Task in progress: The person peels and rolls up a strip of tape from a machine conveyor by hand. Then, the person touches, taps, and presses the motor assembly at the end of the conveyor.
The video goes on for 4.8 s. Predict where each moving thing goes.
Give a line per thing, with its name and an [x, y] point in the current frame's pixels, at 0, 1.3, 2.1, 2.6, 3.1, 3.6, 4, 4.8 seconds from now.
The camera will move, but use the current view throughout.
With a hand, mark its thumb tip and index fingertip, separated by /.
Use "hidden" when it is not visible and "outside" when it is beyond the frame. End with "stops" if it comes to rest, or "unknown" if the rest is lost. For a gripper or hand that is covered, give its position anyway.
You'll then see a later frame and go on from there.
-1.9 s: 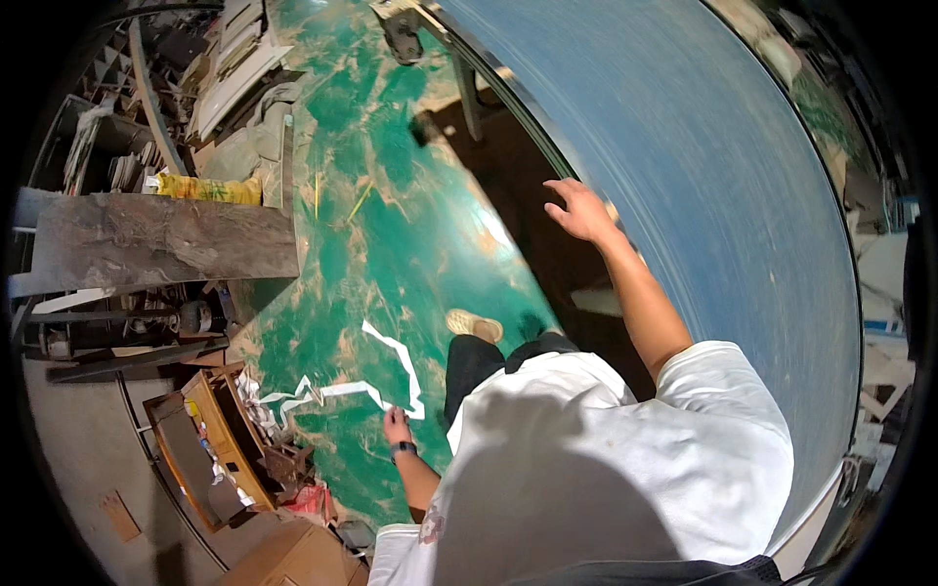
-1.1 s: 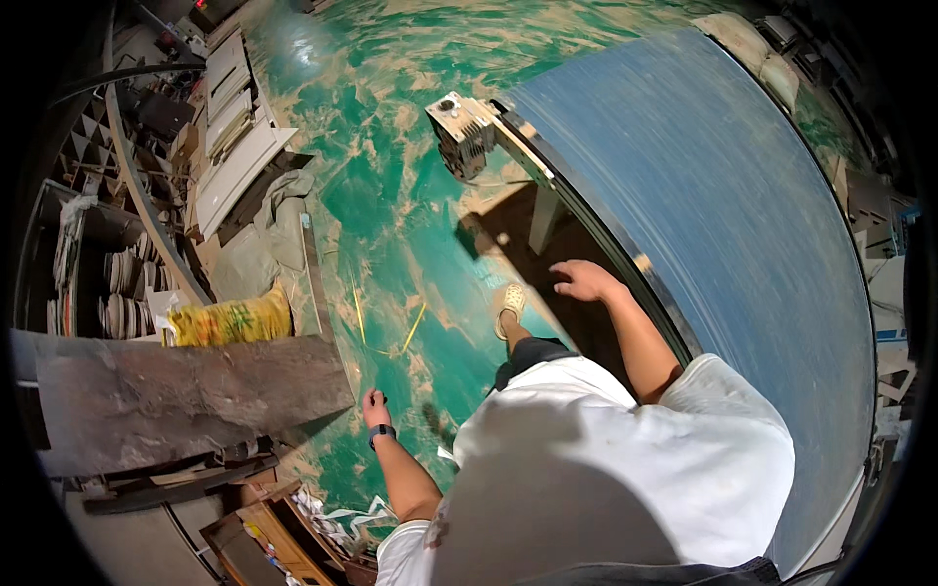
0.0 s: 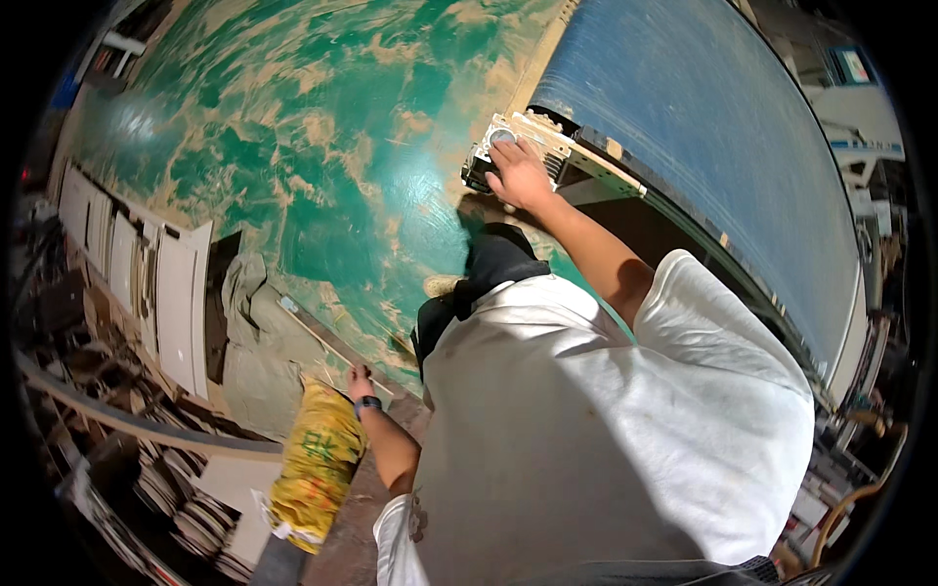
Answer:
left hand: [359, 362]/[363, 362] [272, 157]/[274, 156] [282, 192]/[284, 191] [284, 186]/[287, 185] stops
right hand: [489, 175]/[493, 146] [462, 163]/[503, 148] [474, 165]/[500, 149] [475, 159]/[509, 142] [479, 149]/[517, 137] [467, 157]/[499, 135] [460, 163]/[494, 140] unknown

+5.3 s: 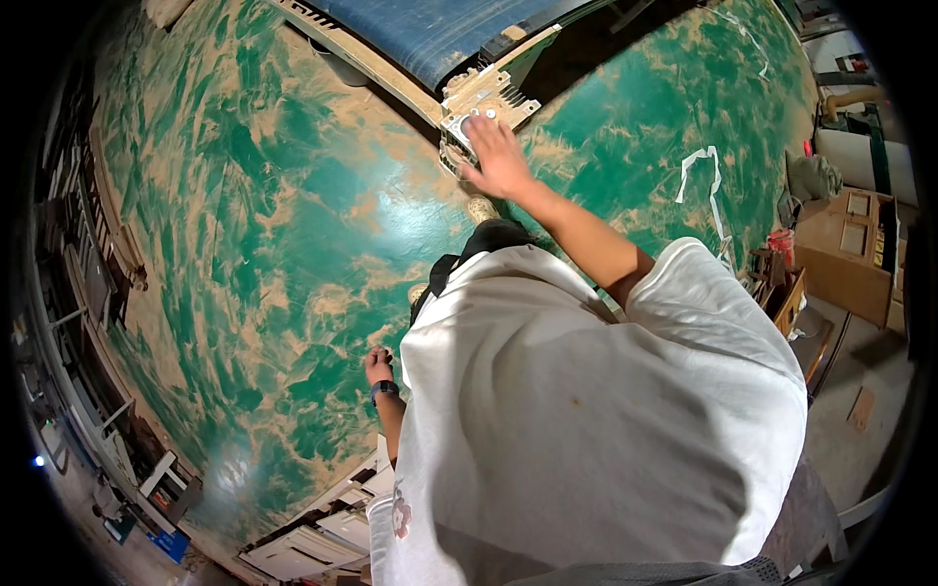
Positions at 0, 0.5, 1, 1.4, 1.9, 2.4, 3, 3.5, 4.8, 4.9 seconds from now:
left hand: [381, 348]/[381, 346] [389, 359]/[389, 358] [379, 351]/[377, 349] [391, 359]/[392, 359] [382, 356]/[382, 353] [376, 347]/[374, 343] [387, 362]/[388, 360] [369, 357]/[369, 355] [412, 354]/[412, 352] [406, 346]/[404, 344]
right hand: [461, 169]/[468, 126] [437, 165]/[448, 121] [482, 119]/[486, 83] [488, 118]/[492, 83] [505, 154]/[504, 119] [488, 102]/[504, 72] [446, 189]/[439, 152] [471, 212]/[461, 178] [450, 134]/[437, 116] [454, 129]/[446, 117]

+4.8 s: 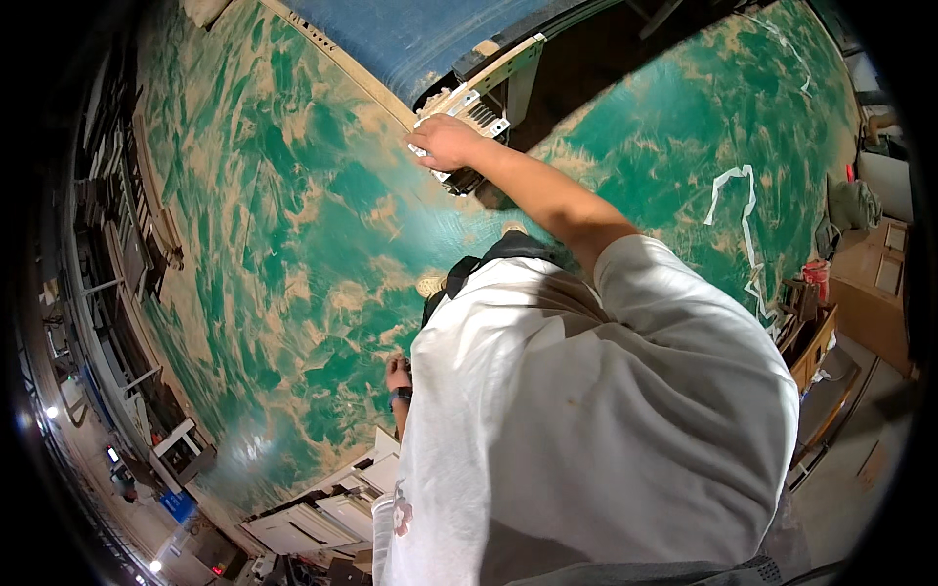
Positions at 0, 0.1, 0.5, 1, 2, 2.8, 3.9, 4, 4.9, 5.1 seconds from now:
left hand: [402, 358]/[403, 356] [393, 351]/[393, 348] [412, 363]/[412, 361] [380, 375]/[377, 371] [366, 357]/[366, 356] [408, 334]/[409, 329] [355, 298]/[353, 294] [355, 296]/[353, 292] [387, 332]/[384, 327] [397, 339]/[394, 334]
right hand: [422, 155]/[412, 137] [425, 150]/[421, 138] [517, 87]/[524, 76] [513, 57]/[543, 38] [395, 166]/[420, 158] [523, 92]/[501, 67] [516, 108]/[517, 107] [516, 106]/[517, 105] [533, 72]/[531, 44] [531, 71]/[532, 42]

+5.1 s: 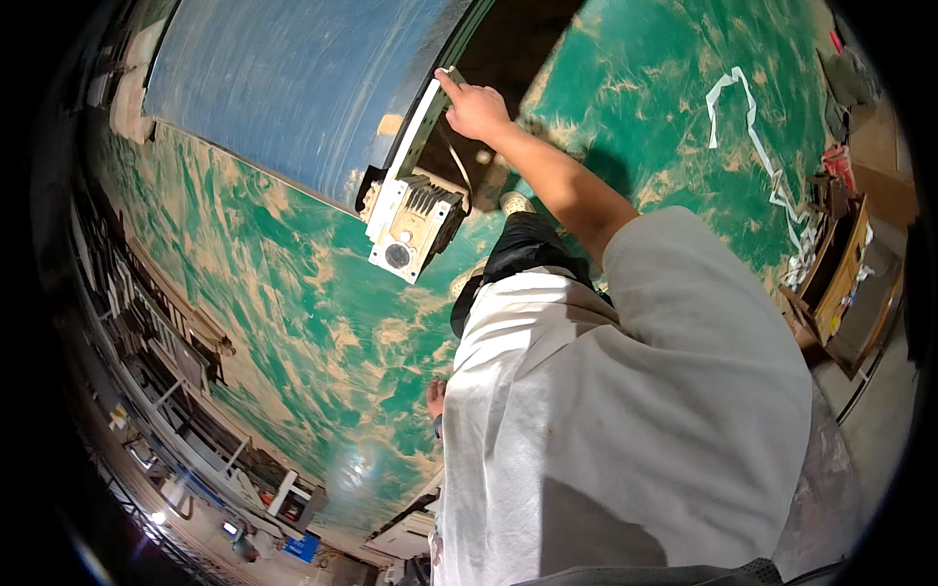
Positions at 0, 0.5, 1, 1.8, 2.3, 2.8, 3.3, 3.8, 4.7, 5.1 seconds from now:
left hand: [441, 382]/[438, 376] [448, 378]/[445, 373] [429, 386]/[432, 390] [382, 395]/[382, 395] [300, 371]/[298, 370] [253, 317]/[254, 316] [236, 272]/[237, 270] [221, 220]/[224, 216] [226, 184]/[225, 185] [218, 176]/[218, 176]
right hand: [456, 109]/[442, 74] [461, 171]/[424, 158] [391, 185]/[403, 156] [388, 218]/[398, 194] [378, 224]/[396, 195] [385, 294]/[394, 295] [382, 173]/[416, 164] [382, 183]/[416, 183] [379, 210]/[407, 196] [370, 221]/[404, 216]

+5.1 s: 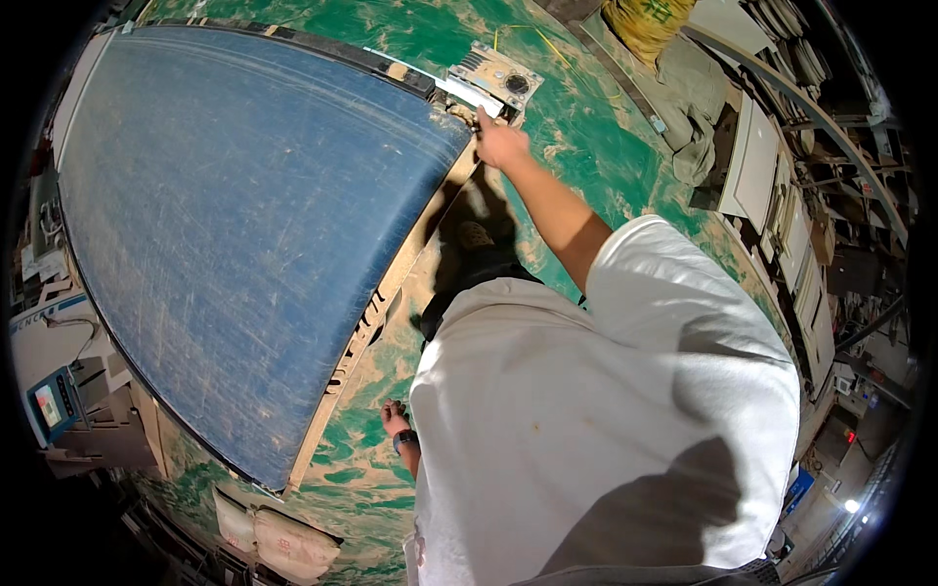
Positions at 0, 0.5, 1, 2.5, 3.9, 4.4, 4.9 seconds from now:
right hand: [485, 145]/[484, 111] [472, 137]/[462, 103] [482, 146]/[473, 116] [435, 200]/[436, 196] [476, 98]/[473, 70] [457, 105]/[465, 73] [598, 246]/[604, 249]

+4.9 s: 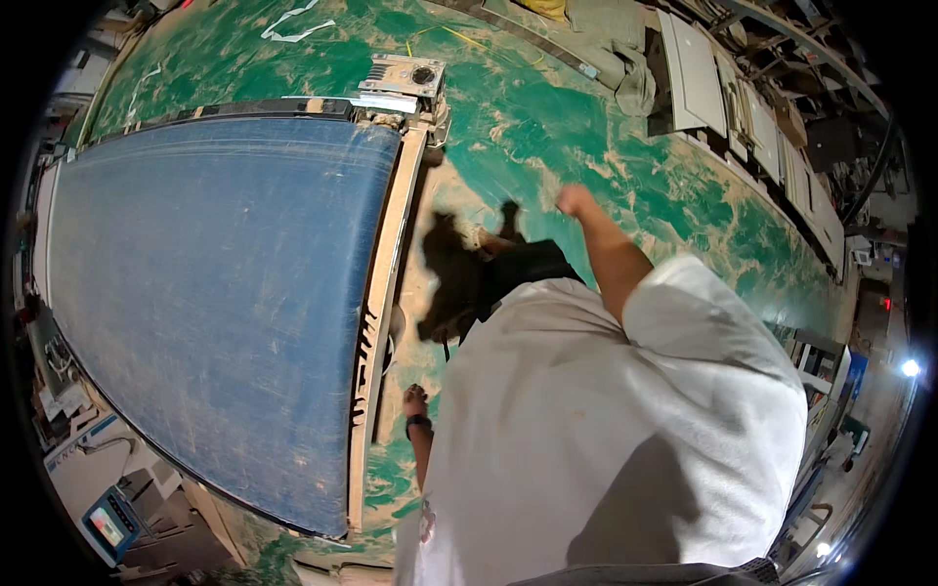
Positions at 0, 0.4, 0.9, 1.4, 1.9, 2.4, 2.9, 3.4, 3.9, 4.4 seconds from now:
right hand: [561, 199]/[568, 200] [634, 231]/[640, 238] [605, 140]/[601, 125] [620, 97]/[618, 90] [544, 19]/[534, 13] [519, 5]/[511, 3] [502, 1]/[493, 2] outside [506, 5]/[501, 7] outside/[490, 1]

